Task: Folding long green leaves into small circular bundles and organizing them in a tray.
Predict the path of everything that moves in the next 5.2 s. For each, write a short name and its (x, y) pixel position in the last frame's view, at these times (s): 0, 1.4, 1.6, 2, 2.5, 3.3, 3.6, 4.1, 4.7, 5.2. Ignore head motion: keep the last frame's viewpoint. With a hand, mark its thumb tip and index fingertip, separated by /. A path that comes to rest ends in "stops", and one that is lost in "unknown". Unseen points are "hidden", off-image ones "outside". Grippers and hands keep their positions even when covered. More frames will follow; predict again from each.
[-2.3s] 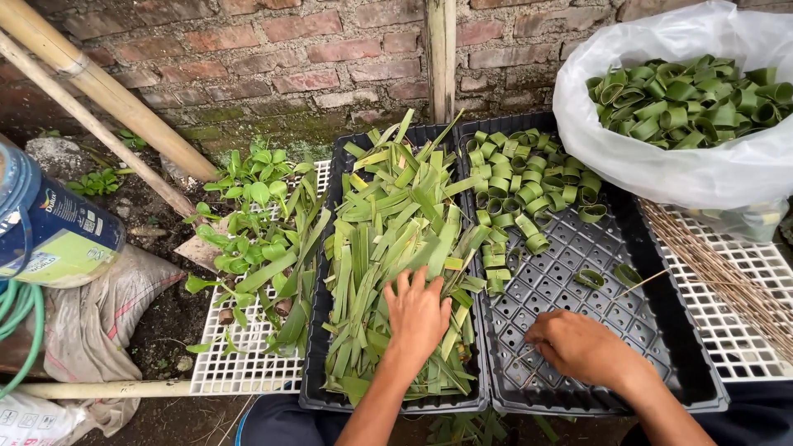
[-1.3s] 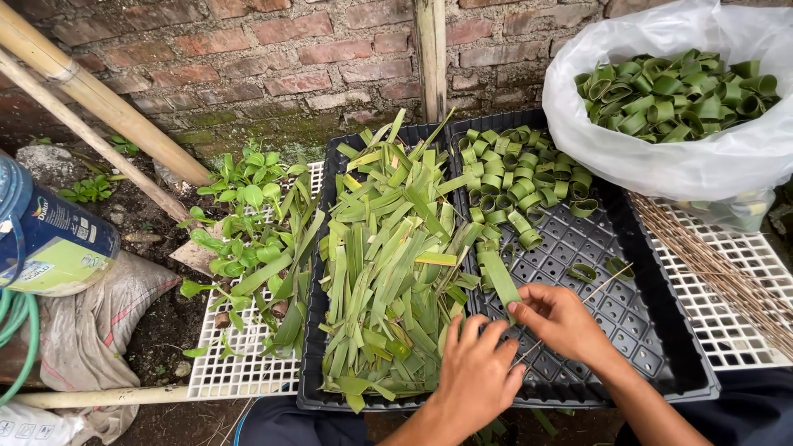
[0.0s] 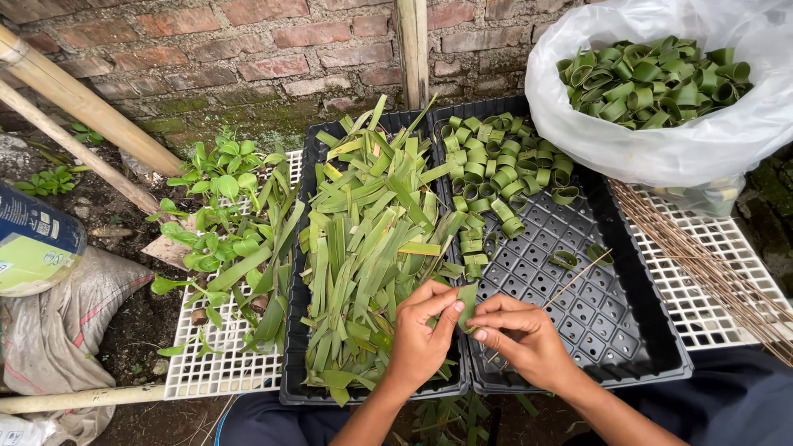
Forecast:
green leaf strip rolled into a ring: (466, 306) (488, 325) (492, 325) (487, 327) (488, 310) (480, 302) (482, 301) (479, 302) (459, 291) (465, 297)
thin wooden stick: (551, 301) (551, 301) (551, 301) (551, 301) (551, 301) (551, 301) (551, 301) (551, 301) (559, 290) (594, 317)
left hand: (462, 302)/(469, 285) (475, 317)/(487, 312) (476, 321)/(489, 317) (473, 323)/(482, 322) (487, 326)/(486, 316) (485, 318)/(480, 302) (485, 319)/(481, 305) (483, 317)/(483, 304) (459, 303)/(460, 286) (466, 308)/(466, 296)
right hand: (474, 335)/(464, 321) (489, 332)/(491, 305) (489, 333)/(494, 306) (499, 324)/(491, 303) (494, 316)/(508, 302) (491, 313)/(506, 302) (490, 310)/(506, 303) (490, 314)/(505, 305) (504, 349)/(505, 353) (504, 306)/(500, 302)

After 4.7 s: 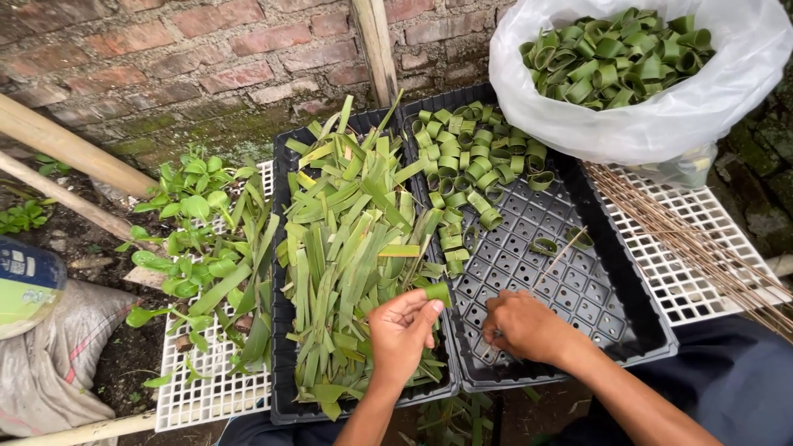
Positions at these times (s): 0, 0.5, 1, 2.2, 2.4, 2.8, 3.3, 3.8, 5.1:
green leaf strip rolled into a ring: (437, 294) (443, 300) (450, 304) (455, 306) (453, 306) (455, 306) (457, 309) (458, 317) (436, 304)
thin wooden stick: (540, 280) (568, 312) (561, 325) (549, 304) (546, 304) (545, 300) (541, 301) (536, 303) (531, 351)
left hand: (438, 306)/(439, 288) (445, 311)/(445, 298) (451, 314)/(453, 305) (454, 317)/(457, 303) (456, 318)/(459, 304) (457, 318)/(461, 303) (455, 318)/(461, 305) (454, 321)/(457, 319) (436, 312)/(442, 306)
right hand: (492, 344)/(493, 348) (482, 305)/(478, 301) (471, 313)/(473, 309) (466, 316)/(462, 309) (466, 317)/(461, 307) (464, 318)/(459, 310) (467, 318)/(463, 314) (464, 325)/(461, 322) (470, 331)/(460, 324)

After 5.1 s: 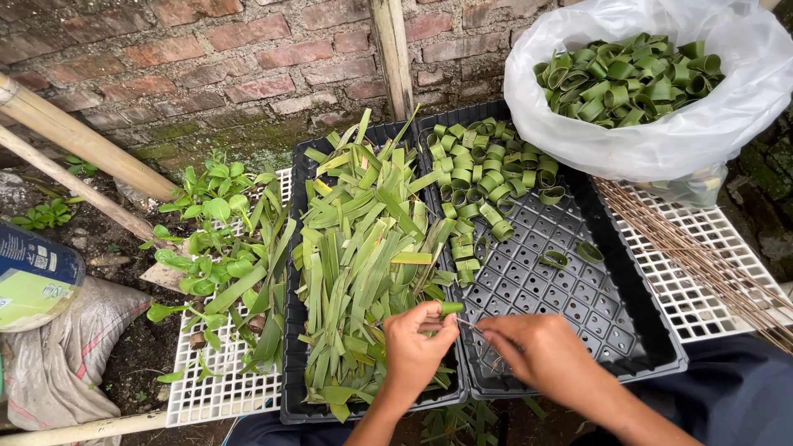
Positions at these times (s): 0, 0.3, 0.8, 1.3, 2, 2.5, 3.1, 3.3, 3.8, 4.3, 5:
green leaf strip rolled into a ring: (451, 308) (473, 316) (497, 307) (564, 224) stops
green leaf strip rolled into a ring: hidden hidden hidden hidden (363, 282) (352, 280) (340, 278) (352, 286) (352, 295) (448, 333) (388, 280)
thin wooden stick: (545, 354) (567, 341) (590, 330) (608, 321) (579, 327) (571, 318) (573, 321) (572, 320) (570, 314) (546, 297) (546, 297)
left hand: (450, 317)/(456, 311) (477, 325)/(481, 325) (483, 341)/(487, 311) (367, 307)/(358, 323) (362, 294)/(340, 256) (382, 292)/(373, 277) (340, 278)/(340, 274) (348, 280)/(349, 275) (352, 287)/(354, 281) (454, 329)/(454, 335) (382, 297)/(387, 277)
right hand: (483, 336)/(473, 329) (494, 331)/(492, 325) (512, 317)/(510, 321) (511, 311)/(515, 283) (500, 343)/(495, 313) (498, 341)/(494, 322) (503, 342)/(503, 325) (503, 343)/(502, 325) (503, 339)/(501, 323) (457, 335)/(457, 340) (466, 331)/(459, 322)

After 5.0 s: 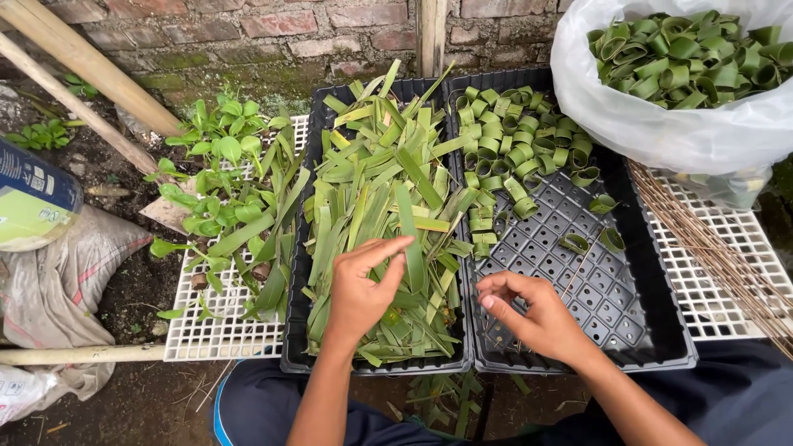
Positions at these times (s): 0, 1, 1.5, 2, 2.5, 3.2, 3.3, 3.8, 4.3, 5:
green leaf strip rolled into a ring: (410, 240) (461, 289) (478, 293) (486, 297) (492, 306) (485, 290) (483, 286) (474, 280) (460, 271) (513, 338)
left hand: (402, 258)/(410, 238) (455, 278)/(456, 263) (466, 284)/(478, 277) (466, 290)/(484, 282) (475, 300)/(490, 294) (473, 296)/(475, 293) (485, 300)/(483, 294) (477, 290)/(479, 294) (461, 284)/(466, 267) (508, 348)/(516, 349)
right hand: (484, 302)/(476, 291) (473, 315)/(464, 313) (481, 302)/(480, 319) (494, 302)/(488, 320) (492, 304)/(489, 323) (492, 300)/(487, 308) (491, 299)/(488, 309) (492, 305)/(486, 287) (519, 339)/(523, 340) (514, 350)/(504, 333)

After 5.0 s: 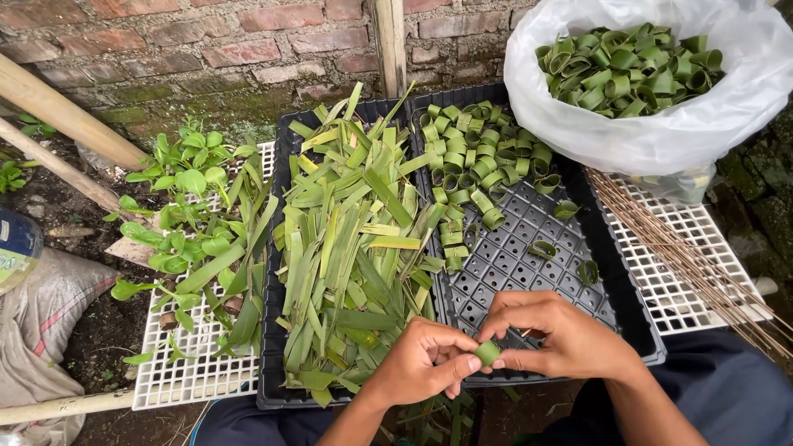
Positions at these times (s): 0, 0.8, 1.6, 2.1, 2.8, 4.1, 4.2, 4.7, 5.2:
green leaf strip rolled into a ring: (487, 353) (489, 357) (488, 350) (477, 324) (480, 313) (476, 316) (476, 316) (473, 312) (453, 303)
left hand: (484, 364)/(491, 363) (484, 367)/(494, 367) (482, 359)/(468, 336) (474, 337)/(451, 321) (470, 331)/(453, 307) (480, 338)/(473, 321) (478, 336)/(475, 326) (478, 330)/(477, 320) (460, 316)/(462, 312)
right hand: (488, 366)/(477, 349) (498, 367)/(479, 347) (493, 363)/(478, 346) (492, 327)/(493, 314) (485, 320)/(477, 323) (481, 325)/(472, 313) (479, 326)/(472, 314) (479, 322)/(474, 313) (495, 317)/(488, 314)

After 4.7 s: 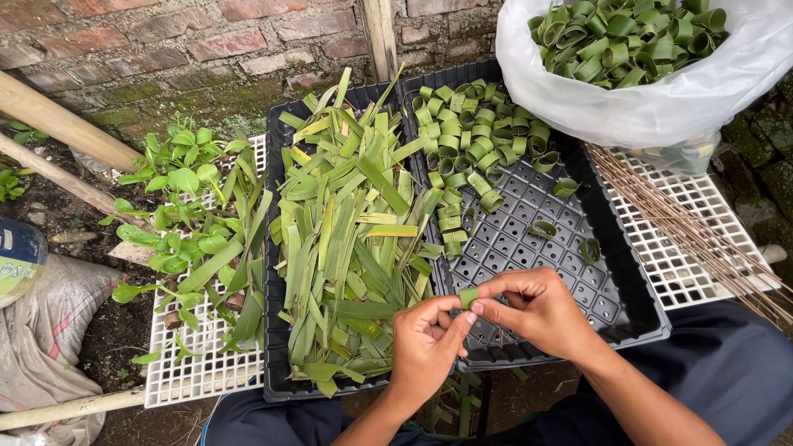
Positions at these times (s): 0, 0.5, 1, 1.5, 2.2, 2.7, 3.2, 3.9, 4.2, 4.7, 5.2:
green leaf strip rolled into a ring: (468, 297) (447, 290) (451, 292) (462, 300) (466, 295) (456, 290) (457, 291) (460, 301) (462, 309) (465, 307) (461, 299)
thin wooden stick: hidden hidden (563, 304) (564, 320) (569, 295) (570, 296) (565, 298) stops
left hand: (474, 316)/(472, 306) (455, 303)/(457, 298) (459, 308)/(457, 288) (459, 309)/(464, 296) (459, 306)/(466, 289) (457, 303)/(462, 294) (458, 305)/(461, 299) (461, 310)/(465, 306) (460, 314)/(465, 311) (465, 315)/(470, 305) (467, 314)/(471, 305)
right hand: (475, 307)/(469, 299) (490, 302)/(483, 300) (473, 309)/(474, 303) (471, 312)/(470, 309) (473, 304)/(479, 299) (471, 305)/(473, 306) (470, 306)/(473, 307) (468, 315)/(465, 315) (466, 321)/(465, 320) (472, 316)/(467, 313) (473, 315)/(472, 313)

